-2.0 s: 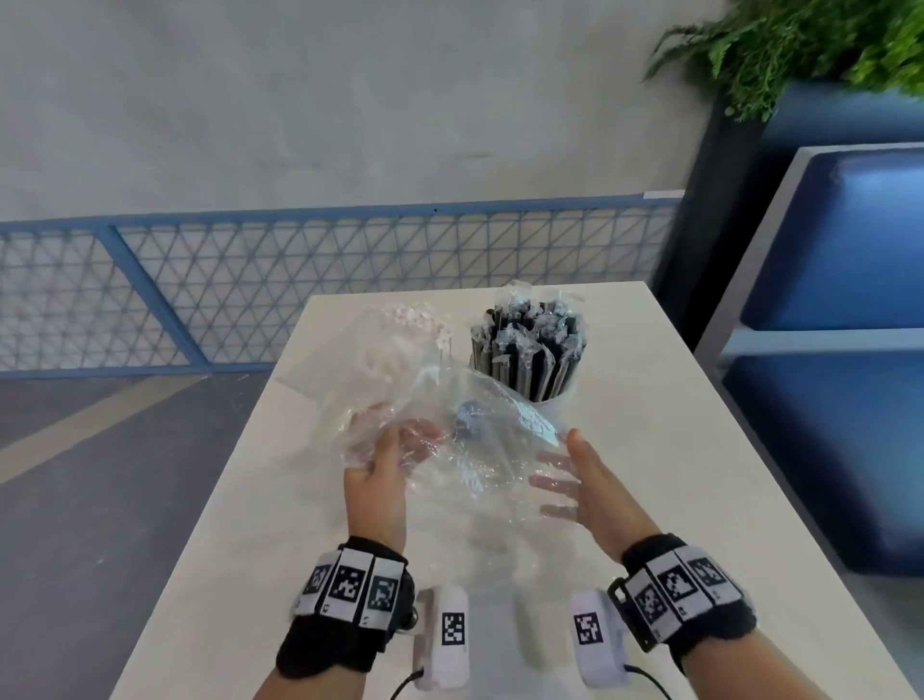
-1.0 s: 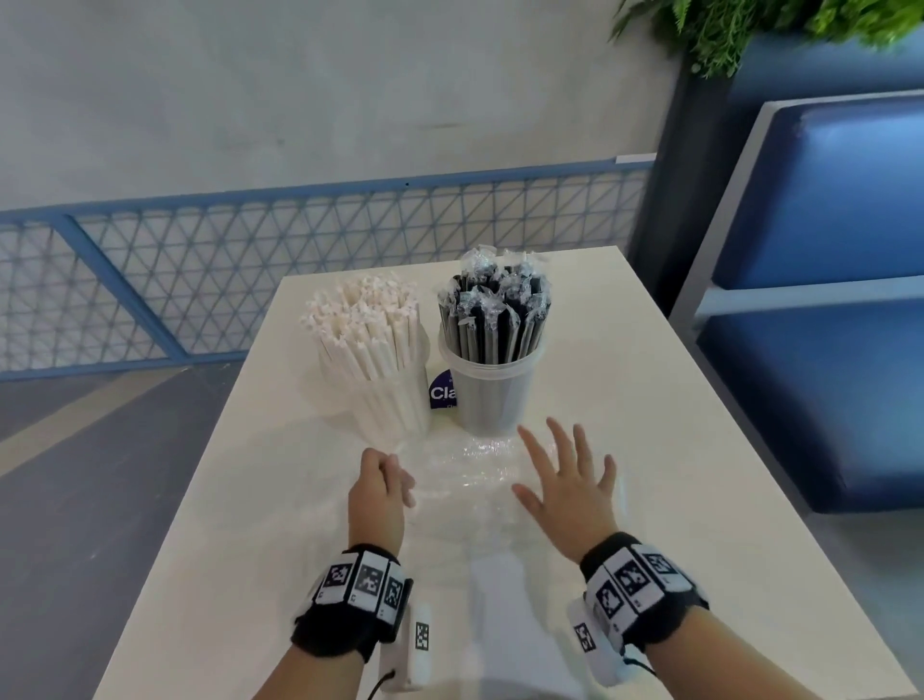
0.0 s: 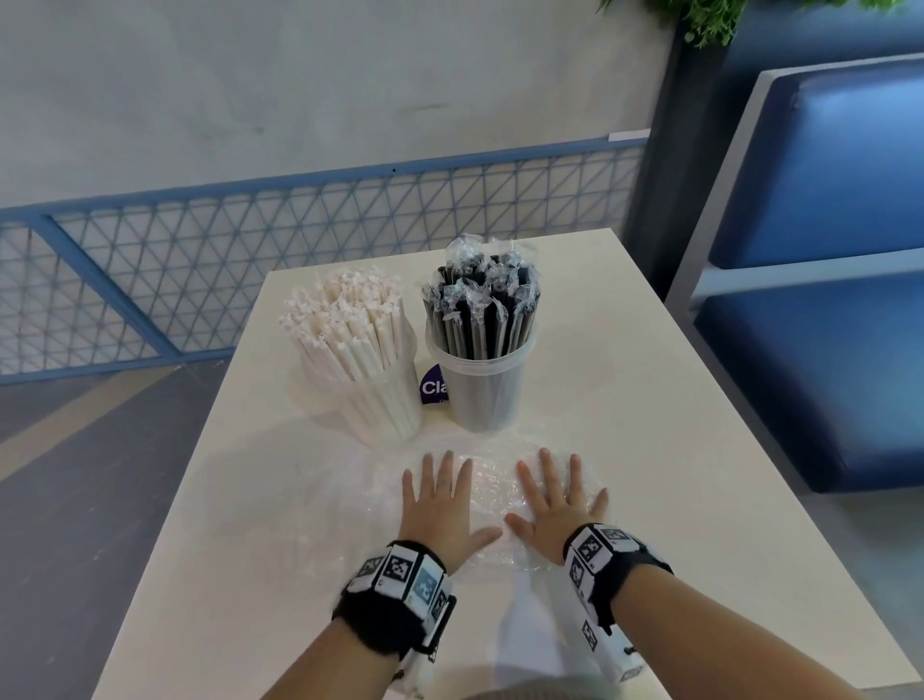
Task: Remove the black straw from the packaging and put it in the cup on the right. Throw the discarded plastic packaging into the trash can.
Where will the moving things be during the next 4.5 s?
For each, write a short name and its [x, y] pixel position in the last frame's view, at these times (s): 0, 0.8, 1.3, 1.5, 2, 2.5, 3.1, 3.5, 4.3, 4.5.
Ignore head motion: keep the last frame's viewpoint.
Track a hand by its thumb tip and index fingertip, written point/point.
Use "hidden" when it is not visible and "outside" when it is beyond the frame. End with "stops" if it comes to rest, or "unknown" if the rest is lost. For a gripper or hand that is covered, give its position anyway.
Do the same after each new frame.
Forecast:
clear plastic packaging bag: [469, 508] [486, 504] [506, 485] [506, 485] [506, 485] [506, 485] [506, 485] [426, 513] [298, 415] [276, 427]
bundle of wrapped black straws: [482, 303] [482, 303] [483, 301] [483, 300] [485, 294] [482, 284] [486, 302] stops
left hand: [498, 522]/[465, 456] [456, 533]/[436, 466] [499, 356]/[415, 269] [501, 357]/[447, 280] [498, 331]/[433, 246] [508, 319]/[452, 260] [450, 477]/[428, 420] [437, 504]/[427, 468] [348, 482]/[279, 443] [314, 470]/[293, 456]
right hand: [507, 517]/[520, 467] [546, 555]/[559, 460] [486, 343]/[537, 246] [478, 345]/[509, 235] [477, 297]/[523, 194] [472, 301]/[502, 231] [465, 418]/[465, 406] [460, 528]/[443, 463] [380, 431]/[397, 441] [355, 456]/[368, 426]

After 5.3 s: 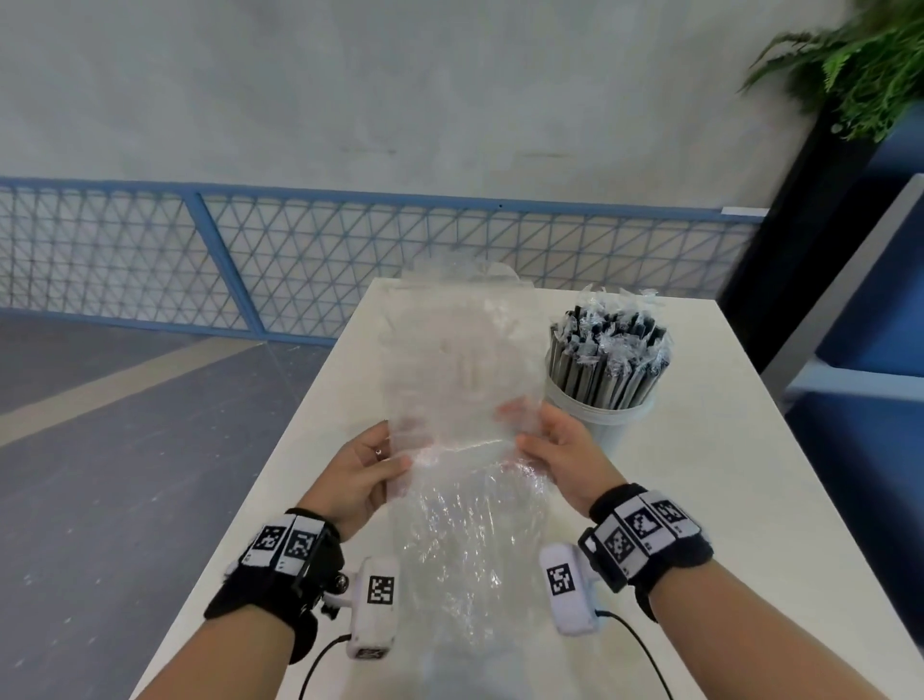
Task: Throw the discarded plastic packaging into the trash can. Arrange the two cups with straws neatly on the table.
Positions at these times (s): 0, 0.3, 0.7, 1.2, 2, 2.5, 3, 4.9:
clear plastic packaging bag: [465, 447] [484, 508] [485, 484] hidden hidden hidden hidden hidden
left hand: [417, 462]/[424, 425] [418, 450]/[439, 450] [446, 465]/[440, 441] unknown
right hand: [519, 443]/[500, 416] [537, 457]/[532, 458] [527, 471]/[535, 435] unknown

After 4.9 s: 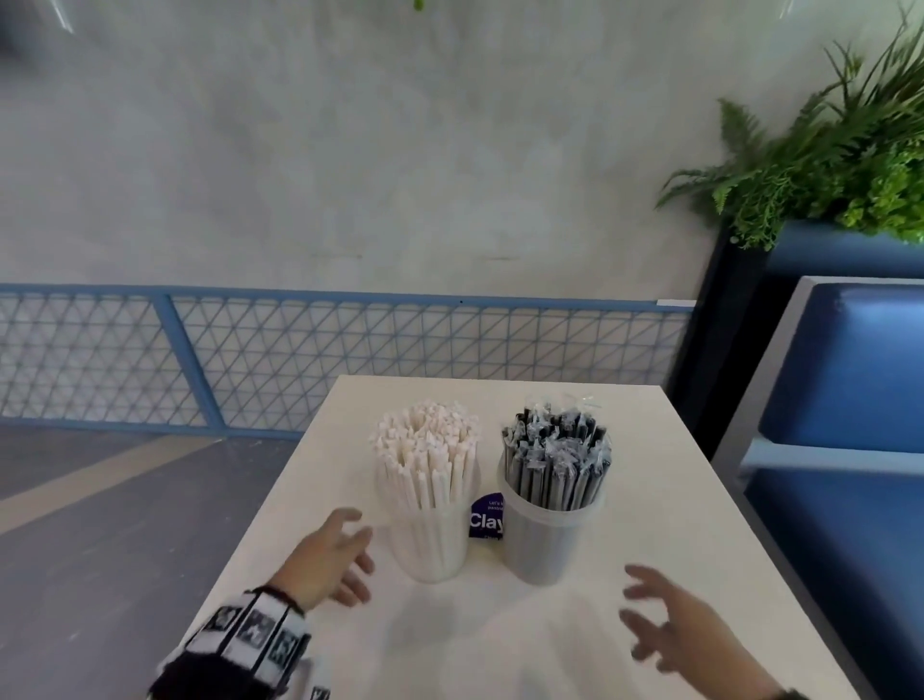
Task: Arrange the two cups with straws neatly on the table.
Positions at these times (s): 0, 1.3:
bundle of wrapped black straws: [554, 456] [540, 366]
translucent plastic cup for black straws: [543, 540] [533, 439]
clear cup of white straws: [427, 491] [455, 382]

